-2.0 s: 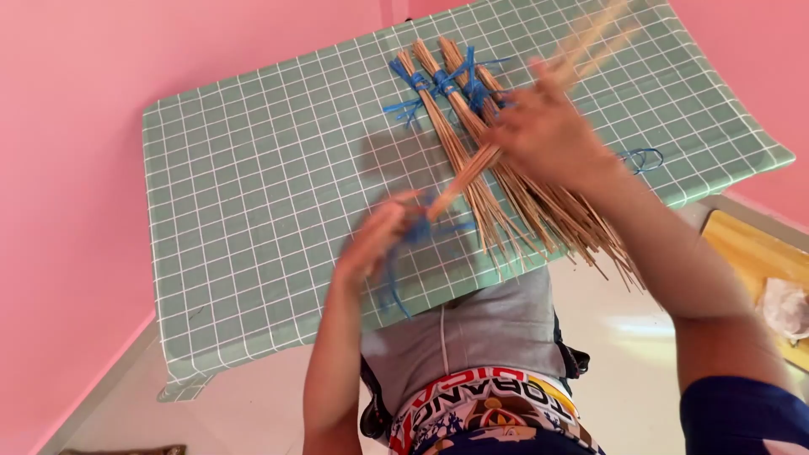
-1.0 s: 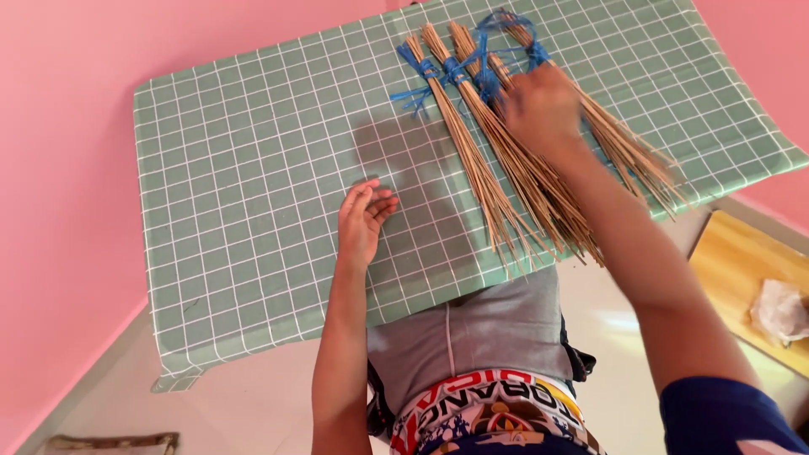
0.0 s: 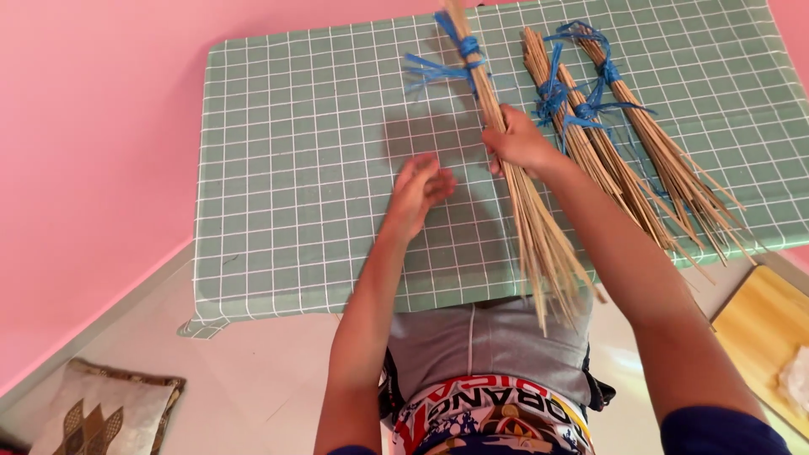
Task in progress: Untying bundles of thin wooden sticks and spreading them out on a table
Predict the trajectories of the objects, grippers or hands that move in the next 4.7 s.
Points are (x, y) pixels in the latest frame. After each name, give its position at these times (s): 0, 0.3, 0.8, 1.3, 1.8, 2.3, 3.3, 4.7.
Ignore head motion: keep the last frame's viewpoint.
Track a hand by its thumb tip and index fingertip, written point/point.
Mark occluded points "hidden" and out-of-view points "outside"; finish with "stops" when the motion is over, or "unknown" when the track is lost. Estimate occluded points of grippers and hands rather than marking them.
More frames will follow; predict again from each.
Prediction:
double bundle of wooden sticks: (512, 164) (485, 209) (480, 234) (505, 253) (519, 260) (530, 278) (564, 143) (405, 131)
blue plastic string: (463, 61) (393, 127) (367, 144) (377, 138) (403, 137) (399, 134) (397, 173) (397, 173)
blue plastic string: (469, 47) (411, 129) (393, 150) (415, 156) (435, 162) (458, 182) (495, 212) (514, 219)
left hand: (435, 161)/(434, 155) (430, 109)/(409, 104) (405, 126)/(397, 137) (416, 123)/(397, 118) (440, 126)/(427, 129) (428, 122)/(422, 132) (505, 200)/(499, 200) (347, 113)/(357, 119)
right hand: (486, 136)/(487, 126) (457, 204)/(456, 176) (449, 228)/(456, 216) (473, 244)/(477, 233) (486, 251)/(491, 239) (500, 271)/(504, 260) (554, 103)/(555, 95) (450, 164)/(454, 146)

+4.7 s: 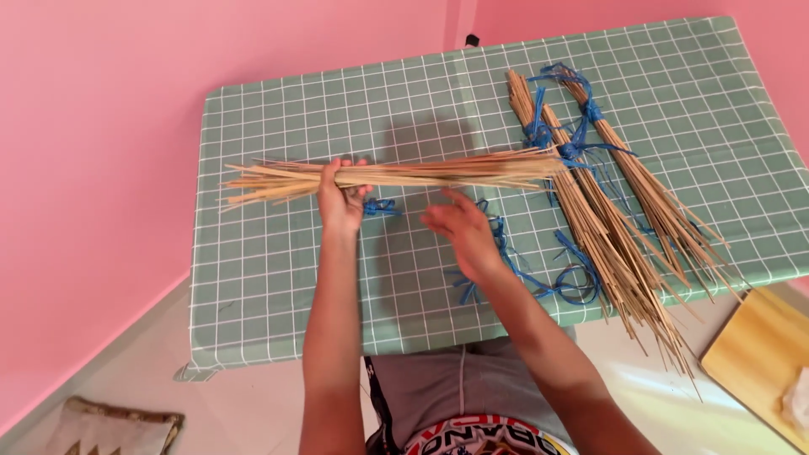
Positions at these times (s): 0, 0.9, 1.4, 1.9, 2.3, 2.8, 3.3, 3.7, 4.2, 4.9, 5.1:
double bundle of wooden sticks: (394, 174) (391, 156) (390, 174) stops
thick bundle of wooden sticks: (575, 209) (573, 200) (563, 199) (568, 166) (536, 177) (438, 216) (408, 251) (436, 256) (432, 262) (345, 262) (327, 253)
blue plastic string: (506, 259) (506, 259) (506, 259) (551, 275) (557, 345) stops
blue plastic string: (538, 133) (538, 133) (526, 132) (534, 67) (581, 65) (523, 140) (491, 230) (513, 238) (537, 240) (709, 274) (712, 283)
left hand: (338, 160)/(347, 164) (355, 150)/(352, 161) (411, 205)/(396, 188) (531, 251)/(528, 234) (521, 259)/(517, 231) (431, 219)/(430, 205) (337, 232)/(357, 250) (360, 232)/(375, 251) (350, 244)/(372, 259) (254, 263)/(283, 275) (235, 257)/(264, 265)
right hand: (437, 211)/(442, 192) (569, 204)/(582, 202) (552, 203)/(568, 210) (549, 152)/(565, 165) (543, 138)/(540, 150) (436, 199)/(447, 195) (503, 202)/(506, 211) (498, 214)/(497, 208) (550, 208)/(553, 224) (712, 246)/(704, 263) (731, 264)/(726, 261)

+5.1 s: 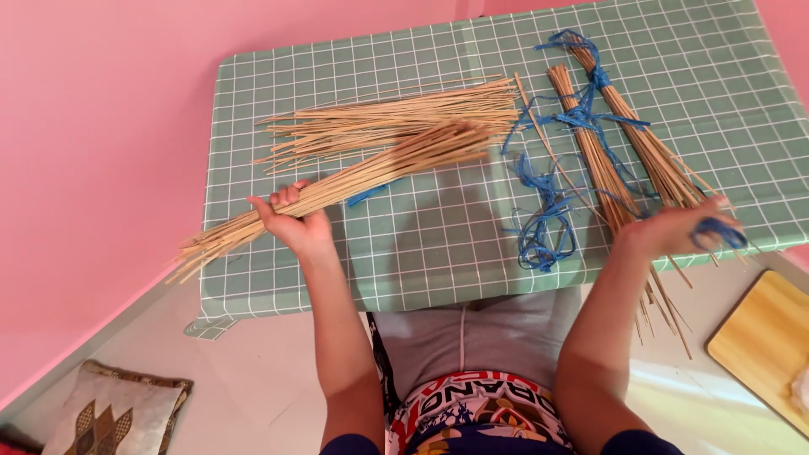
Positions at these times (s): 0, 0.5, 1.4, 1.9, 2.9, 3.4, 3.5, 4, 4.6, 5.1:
thick bundle of wooden sticks: (335, 188) (381, 134) (395, 146) stops
slim bundle of wooden sticks: (600, 174) (600, 174) (600, 174) (600, 174) (600, 174) (600, 174) (600, 174) (603, 180) (621, 126) (683, 127)
blue plastic string: (368, 195) (368, 195) (368, 195) (388, 170) (453, 203) (483, 206) (531, 210) hidden hidden hidden
blue plastic string: (715, 233) (526, 176) (525, 184) (530, 175) (521, 166) (622, 154) (563, 158) stops
blue plastic string: (578, 118) (578, 118) (578, 118) (578, 118) (578, 118) (578, 118) (578, 118) (578, 118) (558, 77) (584, 94)
left hand: (247, 199)/(274, 209) (325, 126)/(341, 137) (352, 141)/(327, 141) (373, 176)/(376, 166) (445, 200)/(449, 208) (495, 208)/(491, 208) (531, 215)/(523, 192) (424, 181)/(427, 175) (426, 195)/(429, 189) (423, 201)/(428, 197)
right hand: (734, 211)/(730, 211) (514, 203)/(528, 167) (513, 210)/(516, 161) (547, 189)/(545, 180) (535, 176)/(537, 176) (604, 155)/(619, 164) (545, 175)/(561, 170) (582, 163)/(605, 156) (600, 130)/(598, 103) (649, 122)/(645, 125)

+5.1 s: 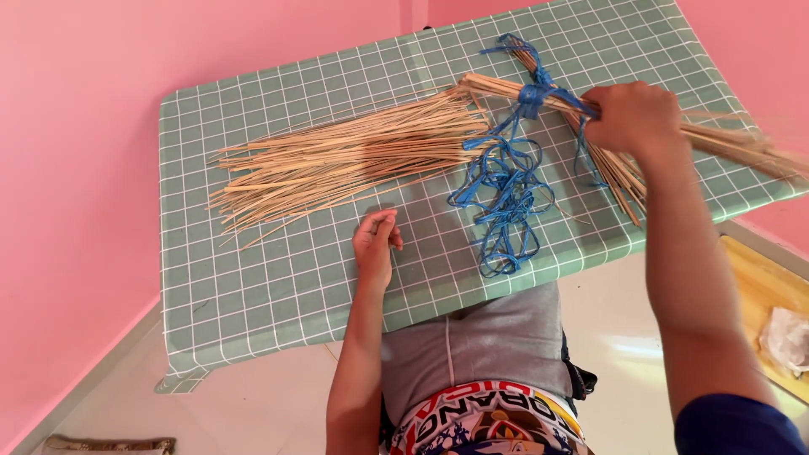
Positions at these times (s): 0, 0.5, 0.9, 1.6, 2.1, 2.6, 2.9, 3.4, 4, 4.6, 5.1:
slim bundle of wooden sticks: (626, 120) (678, 134) (665, 124) (587, 118) (620, 118) (610, 116) (537, 134) (512, 147) (512, 125) (535, 109) (396, 142)
blue plastic string: (532, 97) (578, 128) (571, 174) (503, 162) (553, 110) (523, 166) (506, 203) (407, 195) (381, 210) (387, 238) (416, 235)
left hand: (391, 219)/(396, 214) (391, 219)/(396, 215) (461, 232)/(461, 211) (472, 188)/(467, 180) (449, 187)/(442, 181) (448, 180)/(449, 171) (500, 199)/(494, 150) (413, 201)/(396, 166) (387, 202)/(379, 197) (390, 227)/(389, 222) (404, 227)/(406, 215)
right hand: (595, 119)/(592, 121) (661, 142)/(626, 145) (630, 149)/(609, 142) (559, 141)/(543, 133) (598, 120)/(591, 125) (582, 122)/(563, 132) (522, 127)/(518, 151) (454, 175)/(456, 181) (470, 139)/(472, 150) (518, 129)/(505, 121) (389, 156)/(378, 145)

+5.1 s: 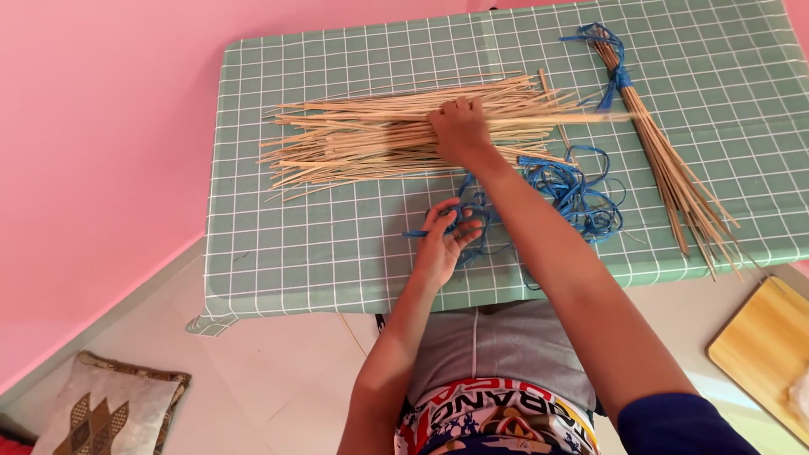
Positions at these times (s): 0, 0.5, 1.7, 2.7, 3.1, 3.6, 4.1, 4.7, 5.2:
slim bundle of wooden sticks: (652, 140) (652, 140) (652, 140) (660, 148) (719, 116) (590, 159) (569, 183) (613, 172) (609, 104)
slim bundle of wooden sticks: (458, 124) (453, 146) hidden hidden hidden hidden hidden hidden hidden
blue plastic string: (619, 77) (619, 77) (619, 77) (622, 75) (653, 34) (495, 134) (428, 178) (327, 197) (311, 233)
blue plastic string: (582, 217) (582, 217) (599, 227) (608, 223) stops
blue plastic string: (458, 222) (448, 223) (562, 214) stops
left hand: (453, 213)/(457, 201) (425, 219)/(444, 190) (434, 193)/(444, 196) (425, 174)/(422, 167) (420, 171)/(422, 169) (430, 177)/(430, 170) (439, 171)/(433, 174) (327, 189)/(324, 195) (281, 228)/(303, 244)
right hand: (447, 137)/(438, 125) (508, 176)/(513, 145) (621, 208)/(610, 156) (646, 154)/(659, 138) (707, 120)/(710, 109) (594, 166)/(600, 152) (560, 169)/(575, 181) (614, 149)/(626, 167) (609, 102)/(610, 105)

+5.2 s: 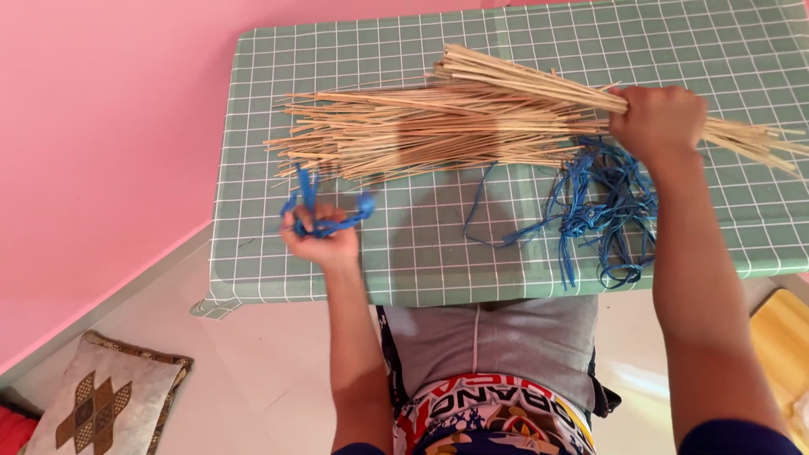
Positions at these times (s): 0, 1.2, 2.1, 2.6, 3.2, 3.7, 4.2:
blue plastic string: (316, 221) (390, 200) (509, 215) (632, 203) hidden hidden hidden
left hand: (287, 214)/(308, 231) (368, 201)/(389, 209) (507, 208)/(511, 192) (443, 189)/(450, 187) (434, 191)/(449, 210) (416, 168)/(424, 163) (435, 161)/(443, 157)
right hand: (619, 102)/(620, 105) (520, 210)/(522, 190) (514, 227)/(519, 207) (649, 192)/(647, 197) (611, 176)/(618, 171) (536, 208)/(541, 210) (553, 179)/(554, 173)

